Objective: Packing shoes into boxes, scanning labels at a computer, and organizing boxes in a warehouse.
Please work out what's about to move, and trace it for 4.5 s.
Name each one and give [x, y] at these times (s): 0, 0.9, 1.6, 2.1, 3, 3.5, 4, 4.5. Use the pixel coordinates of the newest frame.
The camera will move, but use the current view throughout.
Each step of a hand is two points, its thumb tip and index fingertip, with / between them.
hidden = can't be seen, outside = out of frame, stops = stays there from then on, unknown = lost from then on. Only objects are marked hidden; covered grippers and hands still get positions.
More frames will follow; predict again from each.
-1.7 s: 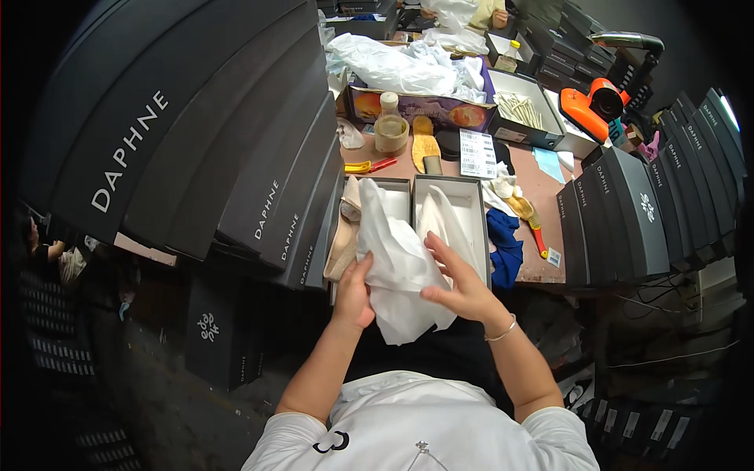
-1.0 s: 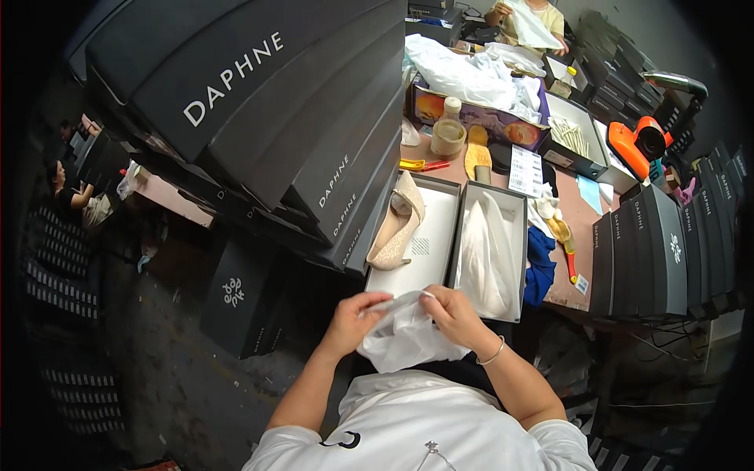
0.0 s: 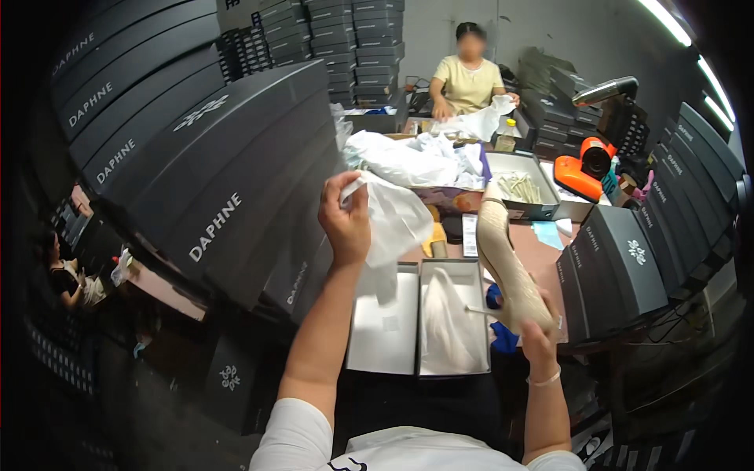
white shoe dust bag: [389, 230] [419, 299] [431, 320] [457, 318] [381, 325] [511, 281] [449, 311] [447, 318]
beige high-heeled shoe: [507, 265] [455, 337] [445, 321] hidden hidden hidden hidden hidden
left hand: [366, 189]/[361, 184] [398, 314]/[400, 304] [447, 384]/[451, 376] [474, 412]/[486, 403] [356, 332]/[342, 301] [498, 292]/[496, 275] [429, 334]/[428, 322] [412, 349]/[420, 331]
right hand: [520, 325]/[517, 291] [510, 331]/[463, 331] [471, 338]/[454, 317] unknown

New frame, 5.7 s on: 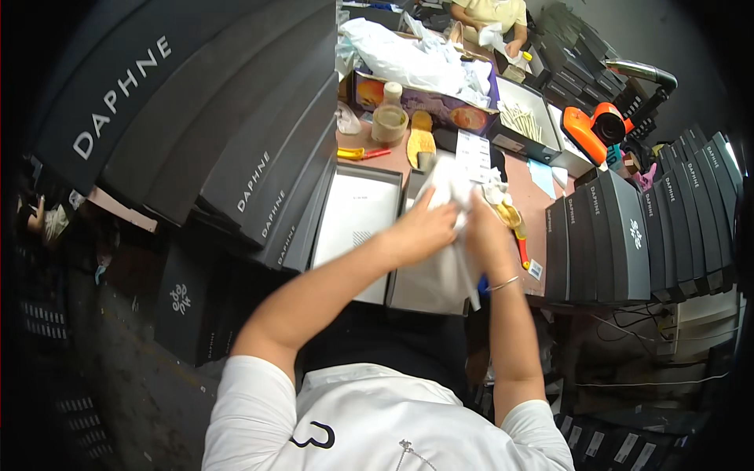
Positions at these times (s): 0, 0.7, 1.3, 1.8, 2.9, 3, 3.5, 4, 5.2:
white shoe dust bag: [450, 218] [432, 234] hidden hidden hidden hidden hidden hidden hidden
dark gray shoebox: [429, 259] [429, 259] [435, 253] [418, 244] [435, 262] [435, 261] [442, 251] hidden hidden
dark gray shoebox lid: [356, 230] [355, 231] [456, 248] [430, 240] [458, 237] [458, 236] [472, 226] hidden hidden
left hand: [436, 239]/[439, 238] [378, 276]/[367, 272] [394, 270]/[391, 253] [385, 254]/[384, 249] [392, 239]/[418, 253] [392, 237]/[419, 253] [404, 227]/[434, 233] [673, 239]/[673, 155] [531, 168]/[514, 123]
right hand: [467, 216]/[471, 191] [426, 278]/[435, 258] [470, 266]/[471, 253] [445, 249]/[446, 244] [496, 267]/[490, 237] [497, 267]/[491, 237] [455, 297]/[475, 253] unknown

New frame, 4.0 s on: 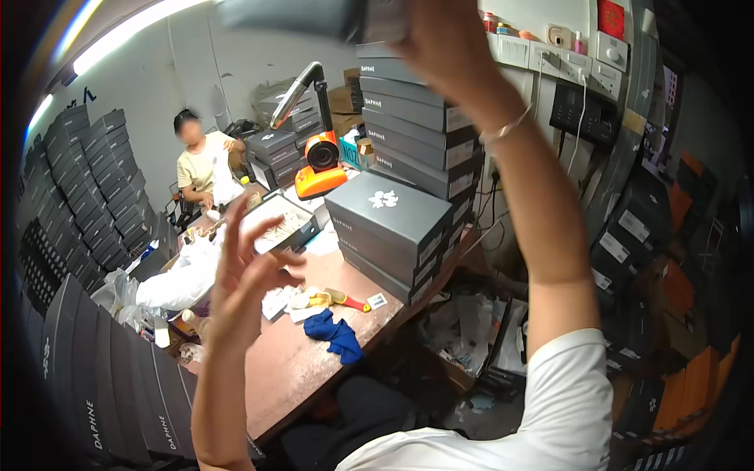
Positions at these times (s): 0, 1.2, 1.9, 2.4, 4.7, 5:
dark gray shoebox: [324, 18] [311, 66] [276, 356] [291, 361] [238, 402] outside
dark gray shoebox lid: hidden hidden hidden hidden [225, 396] outside
left hand: [264, 259]/[241, 201] [235, 303]/[228, 273] [264, 408]/[261, 394] [275, 414]/[258, 393] [272, 433]/[204, 407] outside
right hand: [378, 18]/outside outside [297, 300]/[284, 289] [315, 302]/[309, 298] [279, 394]/[222, 371] outside

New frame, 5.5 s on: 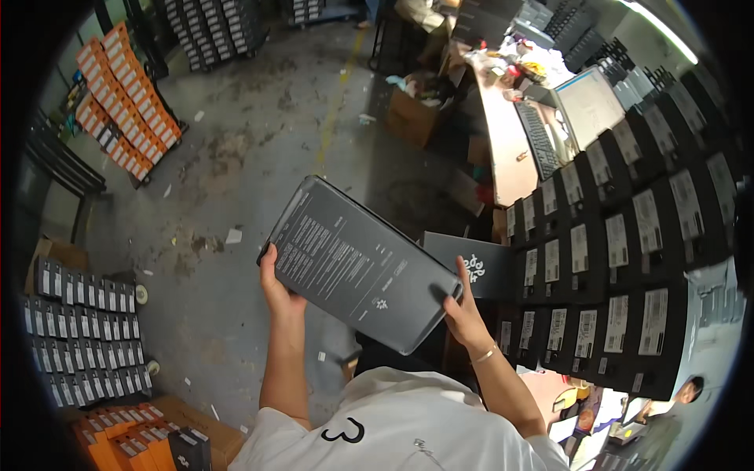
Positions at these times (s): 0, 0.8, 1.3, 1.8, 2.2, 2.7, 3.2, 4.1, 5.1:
dark gray shoebox: [359, 265] [357, 189] [302, 138] [358, 103] [474, 52] [516, 78] stops
dark gray shoebox lid: [465, 326] [315, 142] [313, 97] [371, 79] [479, 46] [525, 75] stops
black computer mouse: hidden hidden [553, 201] [553, 201] [553, 201] [553, 201] [550, 208] [552, 217] [551, 215]
left hand: [267, 246]/[281, 234] [308, 176]/[281, 156] [288, 117]/[281, 95] [345, 83]/[345, 64] [455, 57]/[462, 28] [500, 77]/[513, 60] [504, 72]/[522, 61] stops
right hand: [446, 301]/[455, 260] [439, 217]/[434, 206] [326, 118]/[352, 101] [381, 90]/[399, 90] [492, 111]/[492, 117] [511, 145]/[513, 153] [540, 210]/[554, 222] [542, 220]/[554, 222] [540, 218]/[554, 221]

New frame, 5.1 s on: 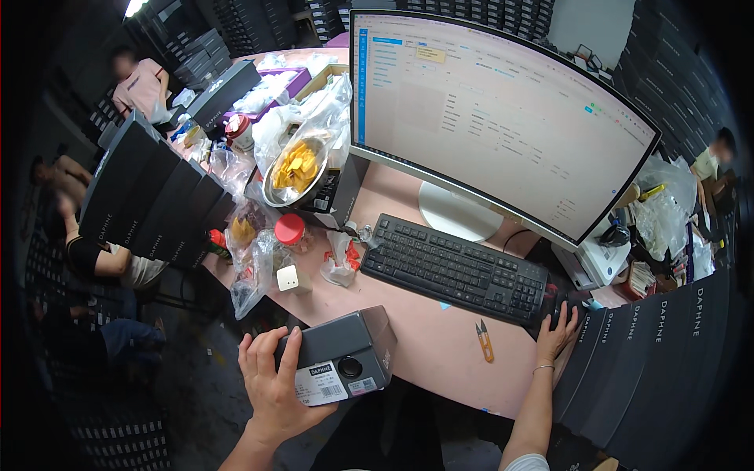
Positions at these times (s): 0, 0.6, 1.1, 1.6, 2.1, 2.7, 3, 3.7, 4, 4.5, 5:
dark gray shoebox: [342, 361] [326, 358] [331, 370] [332, 358] [345, 351] [345, 351] [345, 351] [346, 358] [347, 356] [359, 356] [362, 351]
dark gray shoebox lid: [331, 334] [324, 328] [323, 339] [324, 328] [321, 329] [320, 330] [320, 330] [320, 335] [328, 332] [353, 328] [356, 322]
left hand: [331, 394]/[298, 334] [312, 386]/[278, 319] [326, 397]/[267, 337] [310, 389]/[274, 326] [311, 388]/[280, 328] [315, 388]/[279, 327] [313, 390]/[278, 328] [320, 390]/[285, 331] [327, 388]/[291, 330] [358, 376]/[318, 324] [368, 371]/[327, 318]
right hand: [550, 318]/[567, 302] [545, 335]/[571, 327] [545, 327]/[572, 319] [547, 334]/[571, 324] [528, 321]/[533, 305] [524, 307]/[524, 289] [530, 319]/[530, 303] [512, 315]/[511, 300] [489, 300]/[488, 283] [530, 355]/[548, 345] [529, 352]/[545, 341]

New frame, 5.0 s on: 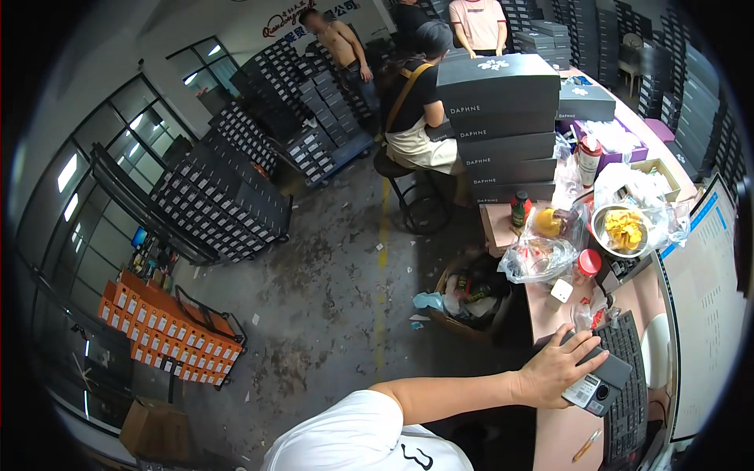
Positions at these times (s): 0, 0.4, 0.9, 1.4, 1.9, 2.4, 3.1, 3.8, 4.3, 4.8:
dark gray shoebox: [594, 384] [589, 388] [575, 384] stops
dark gray shoebox lid: [610, 366] [611, 371] [593, 364] [587, 363] [588, 358] [586, 358] [588, 358] [590, 361] [592, 360] [588, 355]
left hand: [574, 397]/[605, 349] [575, 397]/[605, 355] [549, 393]/[590, 348] [545, 394]/[584, 350] [536, 391]/[584, 333] [533, 393]/[585, 334] [556, 385]/[582, 332] [540, 403]/[584, 344] [532, 404]/[595, 323] [543, 389]/[584, 338]

